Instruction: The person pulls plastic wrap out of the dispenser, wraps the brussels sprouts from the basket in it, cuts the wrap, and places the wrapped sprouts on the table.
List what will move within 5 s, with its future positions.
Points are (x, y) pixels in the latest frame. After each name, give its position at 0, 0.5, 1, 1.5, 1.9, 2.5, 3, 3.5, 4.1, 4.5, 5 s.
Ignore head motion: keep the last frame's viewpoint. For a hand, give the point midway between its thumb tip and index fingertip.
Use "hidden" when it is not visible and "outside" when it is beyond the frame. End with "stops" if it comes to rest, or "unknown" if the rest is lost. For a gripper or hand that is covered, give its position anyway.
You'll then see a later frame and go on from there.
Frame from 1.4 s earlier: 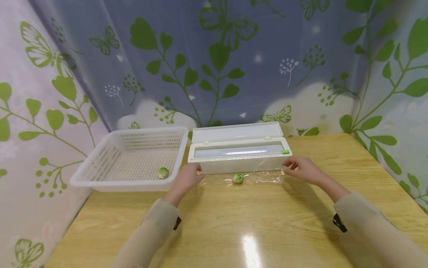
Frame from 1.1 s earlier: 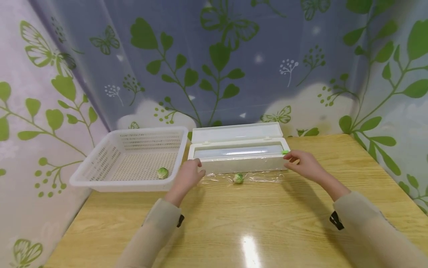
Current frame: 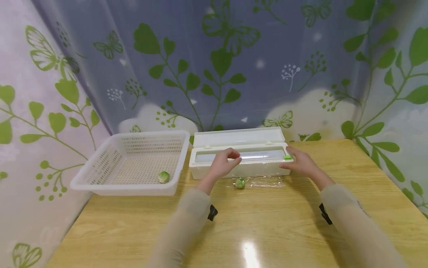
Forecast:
green slide cutter: (288, 157) (288, 157) (288, 157) (288, 157) (289, 157) (286, 157) (285, 157) (283, 158) (280, 158) (273, 160) (269, 161)
left hand: (240, 156) (263, 149) (283, 152) (287, 155) (286, 157) (284, 157) (281, 157) (279, 157) (277, 158) (271, 160) (267, 160)

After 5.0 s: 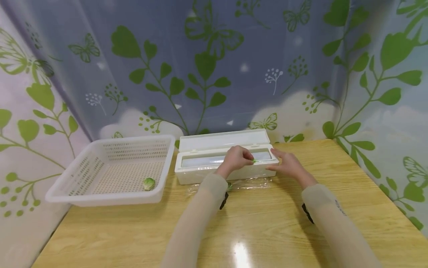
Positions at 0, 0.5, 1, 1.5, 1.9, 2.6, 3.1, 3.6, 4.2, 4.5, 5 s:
green slide cutter: (253, 161) (245, 162) (230, 160) (229, 161) (225, 162) (202, 164) (201, 164) (199, 164) (190, 165) (189, 165) (186, 165)
left hand: (252, 160) (243, 161) (229, 160) (228, 161) (225, 161) (203, 163) (201, 163) (198, 164) (190, 164) stops

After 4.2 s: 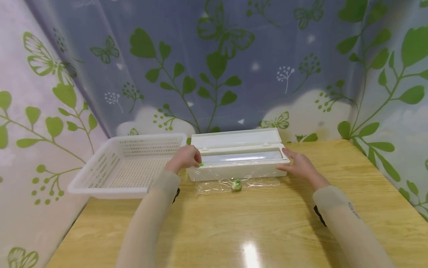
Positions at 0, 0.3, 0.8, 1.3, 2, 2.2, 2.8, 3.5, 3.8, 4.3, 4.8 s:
green slide cutter: (201, 165) (200, 164) (198, 164) (198, 164) (198, 164) (197, 164) (197, 164) (197, 165) (196, 165) (195, 164) (192, 164)
left hand: (201, 164) (200, 164) (198, 164) (197, 164) (197, 165) (197, 164) (196, 164) (196, 164) (195, 163) (194, 163) (191, 163)

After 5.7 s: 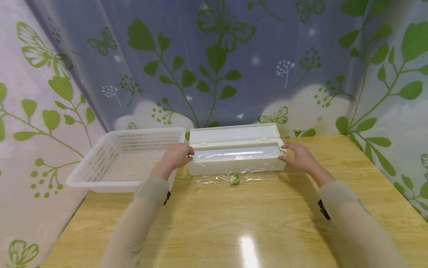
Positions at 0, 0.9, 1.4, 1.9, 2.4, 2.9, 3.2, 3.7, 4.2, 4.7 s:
brussels sprout: (234, 179) (234, 179) (234, 179) (234, 179) (234, 179) (235, 181) (235, 182) (239, 183) (254, 187) (241, 198)
sheet of clear plastic wrap: (237, 172) (238, 173) (239, 178) (238, 179) (239, 178) (239, 180) (238, 181) (240, 183) (254, 187) (241, 197)
left hand: (195, 156) (218, 159) (218, 165) (208, 169) (207, 177) (207, 180) (206, 182) (204, 189) (231, 223) (241, 250)
right hand: (276, 151) (271, 164) (274, 179) (275, 178) (272, 174) (271, 175) (269, 175) (277, 174) (273, 153) (243, 154)

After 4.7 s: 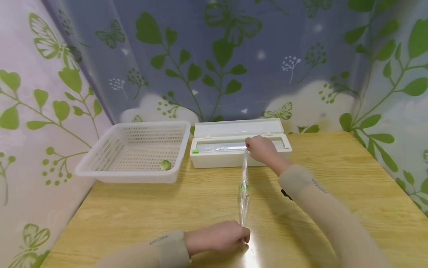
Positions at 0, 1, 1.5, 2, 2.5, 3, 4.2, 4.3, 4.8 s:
left hand: (244, 240) (239, 204) (237, 192) (243, 190) (243, 186) (244, 188) (241, 185) stops
right hand: (247, 149) (252, 170) (249, 191) (246, 189) (244, 189) (245, 187) (242, 186) (241, 186) (244, 182)

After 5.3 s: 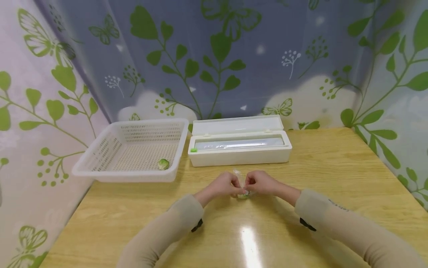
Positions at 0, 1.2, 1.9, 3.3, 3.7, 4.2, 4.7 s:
brussels sprout: (244, 194) (241, 186) (240, 188) (242, 195) (242, 196) (246, 171) (246, 175)
sheet of clear plastic wrap: (242, 191) (241, 185) (241, 187) (245, 194) (250, 198) (248, 181) (246, 183)
left hand: (241, 190) (240, 182) (237, 181) (240, 186) (240, 185) (234, 163) (236, 171)
right hand: (245, 185) (241, 183) (242, 180) (244, 186) (242, 191) (245, 170) (246, 171)

